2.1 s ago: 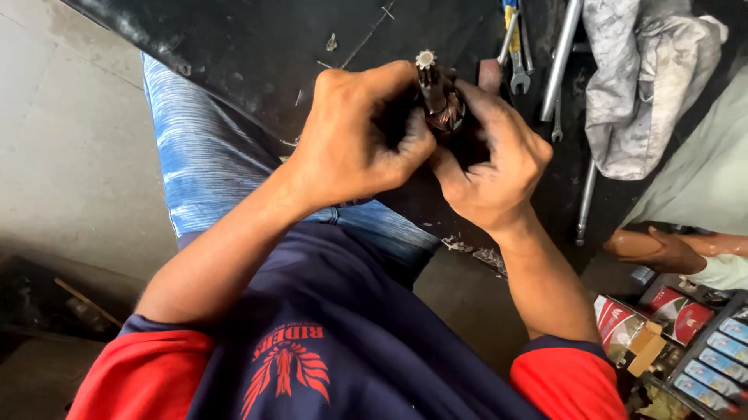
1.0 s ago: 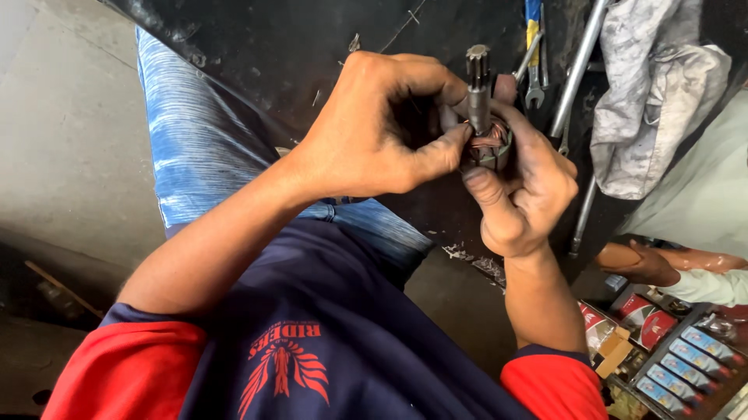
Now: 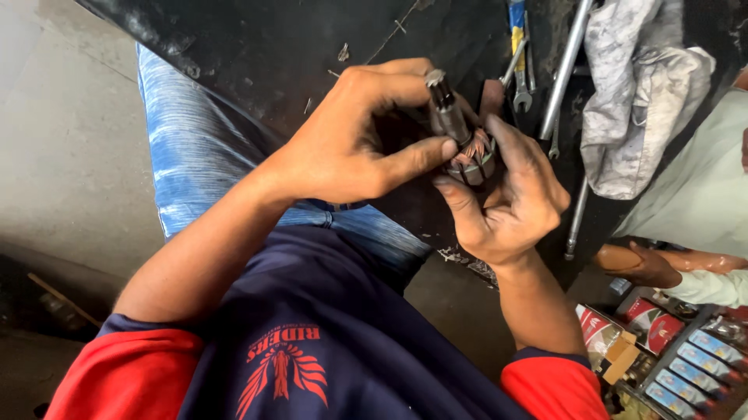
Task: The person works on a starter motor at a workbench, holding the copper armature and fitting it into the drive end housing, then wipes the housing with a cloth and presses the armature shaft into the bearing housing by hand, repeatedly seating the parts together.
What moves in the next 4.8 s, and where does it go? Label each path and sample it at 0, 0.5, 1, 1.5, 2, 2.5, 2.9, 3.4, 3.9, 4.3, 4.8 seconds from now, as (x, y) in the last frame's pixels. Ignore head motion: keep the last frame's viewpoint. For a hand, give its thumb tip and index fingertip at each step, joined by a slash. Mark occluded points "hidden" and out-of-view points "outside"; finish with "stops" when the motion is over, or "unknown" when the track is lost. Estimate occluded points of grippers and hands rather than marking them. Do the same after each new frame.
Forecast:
copper-wound motor armature: (467, 153) (477, 171) (482, 185) (480, 175) (485, 145) (468, 151) (467, 150) (477, 161) (519, 141) (512, 117) (514, 106)
left hand: (451, 151)/(457, 130) (448, 182)/(451, 145) (456, 193)/(456, 160) (452, 185)/(453, 148) (453, 166)/(465, 132) (459, 184)/(468, 128) (460, 190)/(465, 132) (469, 207)/(465, 135) (413, 307)/(430, 303) (393, 302)/(394, 294) (401, 301)/(397, 289)
right hand: (441, 182)/(493, 115) (453, 166)/(503, 167) (475, 170)/(484, 201) (453, 173)/(501, 181) (467, 169)/(499, 111) (486, 175)/(468, 121) (499, 169)/(454, 117) (539, 139)/(449, 137) (586, 106)/(501, 117) (577, 98)/(492, 92) (568, 98)/(488, 78)

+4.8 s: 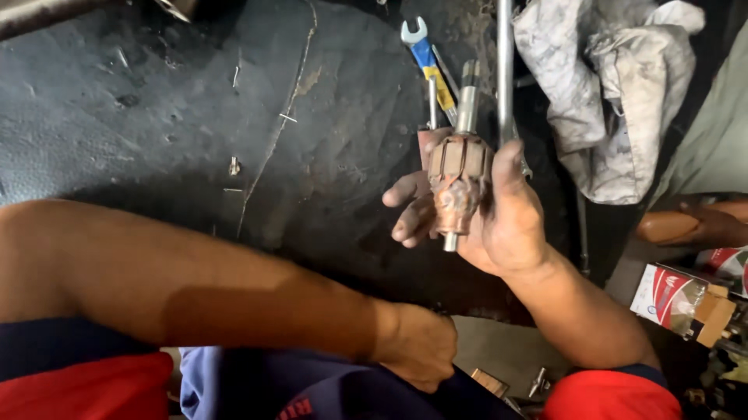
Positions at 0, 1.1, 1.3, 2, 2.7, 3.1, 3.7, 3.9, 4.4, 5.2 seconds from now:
copper-wound motor armature: (459, 167) (446, 172) (447, 172) (450, 193) (454, 191) (465, 192) (491, 195) (489, 194) (475, 181) (420, 280)
left hand: (417, 370)/(411, 354) (423, 366)/(422, 355) (425, 368)/(424, 356) (428, 368)/(426, 356) (435, 374)/(435, 363) (438, 373)/(437, 358) (436, 375)/(440, 357) (438, 375)/(435, 364) (435, 373)/(433, 365) (370, 312)/(345, 273)
right hand: (523, 147)/(421, 136) (485, 181)/(436, 138) (488, 180)/(439, 135) (466, 202)/(453, 155) (471, 206)/(438, 161) (482, 211)/(457, 177) (526, 209)/(484, 178) (547, 218)/(489, 185) (518, 195)/(472, 171) (476, 285)/(416, 241)

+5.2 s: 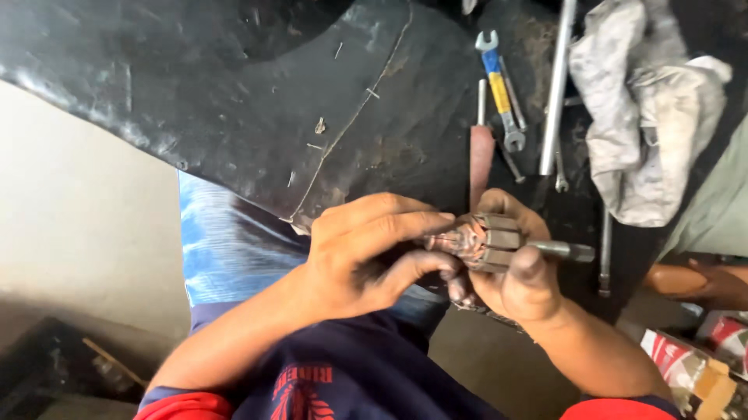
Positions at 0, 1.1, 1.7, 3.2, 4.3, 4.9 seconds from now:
copper-wound motor armature: (491, 243) (493, 220) (488, 224) stops
left hand: (448, 258)/(444, 216) (449, 252)/(436, 194) (442, 252)/(428, 202) (437, 264)/(415, 227) (443, 260)/(427, 207) (434, 250)/(423, 209)
right hand: (538, 254)/(477, 223) (539, 224)/(477, 212) (526, 236)/(476, 216) (523, 247)/(468, 213) (507, 266)/(496, 195) (544, 248)/(489, 196)

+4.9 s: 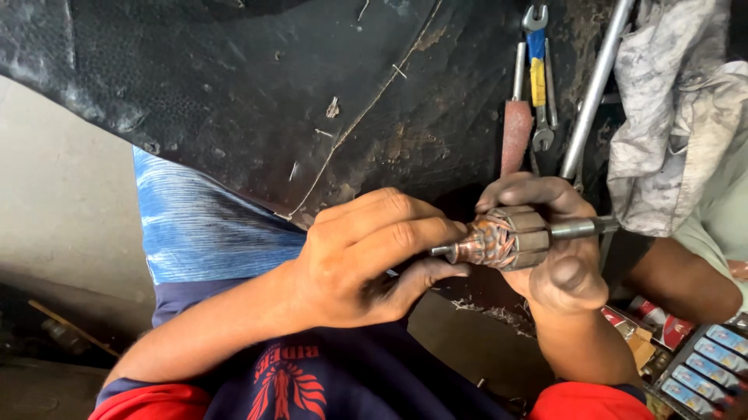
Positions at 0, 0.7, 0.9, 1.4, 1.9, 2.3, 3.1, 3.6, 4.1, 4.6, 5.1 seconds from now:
copper-wound motor armature: (514, 238) (510, 244) (507, 249) (495, 237) (460, 222) (455, 221) (455, 228) (457, 230) (469, 234) (465, 230) (462, 241)
left hand: (457, 268)/(454, 227) (444, 244)/(448, 240) (429, 239)/(443, 250) (422, 233)/(434, 210) (410, 214)/(384, 129) (428, 227)/(422, 177) (440, 262)/(432, 189) (435, 269)/(448, 185) (446, 259)/(468, 216) (442, 255)/(484, 216) (444, 259)/(479, 232)
right hand: (570, 268)/(510, 203) (537, 273)/(506, 208) (516, 280)/(512, 219) (502, 264)/(506, 196) (487, 295)/(503, 198) (446, 253)/(474, 195) (459, 253)/(463, 195) (459, 251)/(464, 199) (462, 249)/(475, 200) (461, 243)/(480, 205) (452, 259)/(464, 199)

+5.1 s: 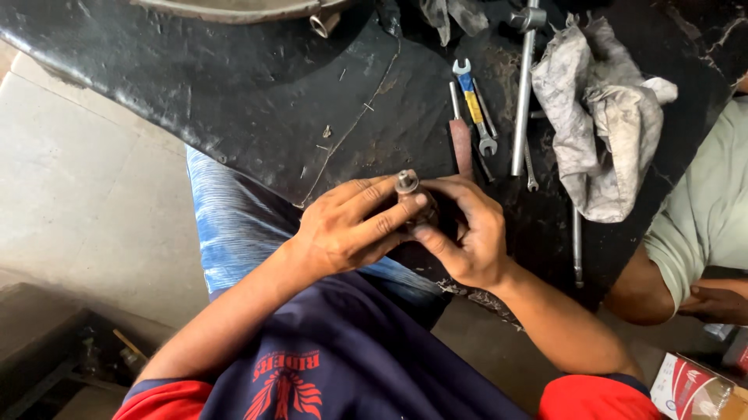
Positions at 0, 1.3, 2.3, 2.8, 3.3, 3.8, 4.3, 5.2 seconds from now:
copper-wound motor armature: (417, 208) (422, 187) (451, 171) (450, 172) (454, 173) (450, 160) stops
round metal end housing: hidden hidden hidden outside (335, 36) (388, 194) (388, 199) (390, 204)
left hand: (414, 230)/(420, 192) (412, 227)/(399, 153) unknown
right hand: (416, 226)/(423, 184) (430, 221)/(426, 174) (439, 207)/(467, 181) (440, 210)/(466, 185) (446, 210)/(472, 187) (418, 232)/(428, 213) (383, 248)/(396, 202) (388, 220)/(393, 208)

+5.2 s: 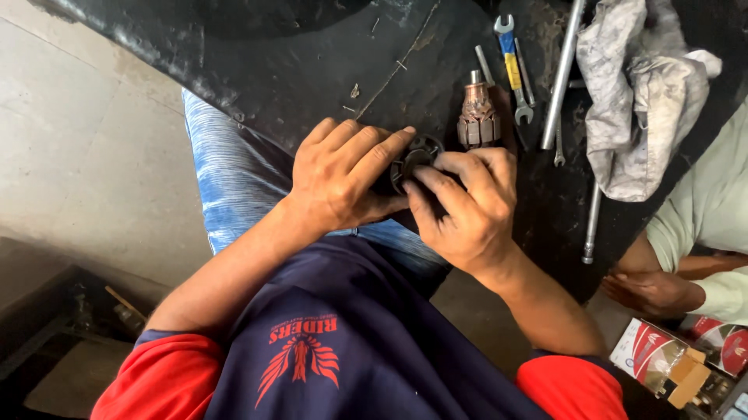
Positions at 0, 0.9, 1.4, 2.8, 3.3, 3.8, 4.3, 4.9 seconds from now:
small dark metal washer: hidden hidden hidden (499, 154) (486, 164) (429, 163) (419, 161) (426, 158)
left hand: (415, 189)/(408, 126) (422, 193)/(403, 127) (423, 190)/(410, 145) (418, 178)/(391, 126) (414, 183)/(392, 129) (430, 185)/(399, 126) (427, 188)/(399, 130) (429, 191)/(398, 128)
right hand: (411, 180)/(420, 168) (408, 180)/(420, 169) (410, 175)/(419, 164) (504, 168)/(504, 154) (477, 179)/(489, 167) (423, 174)/(431, 163) (422, 177)/(424, 161) (431, 162)/(432, 152)

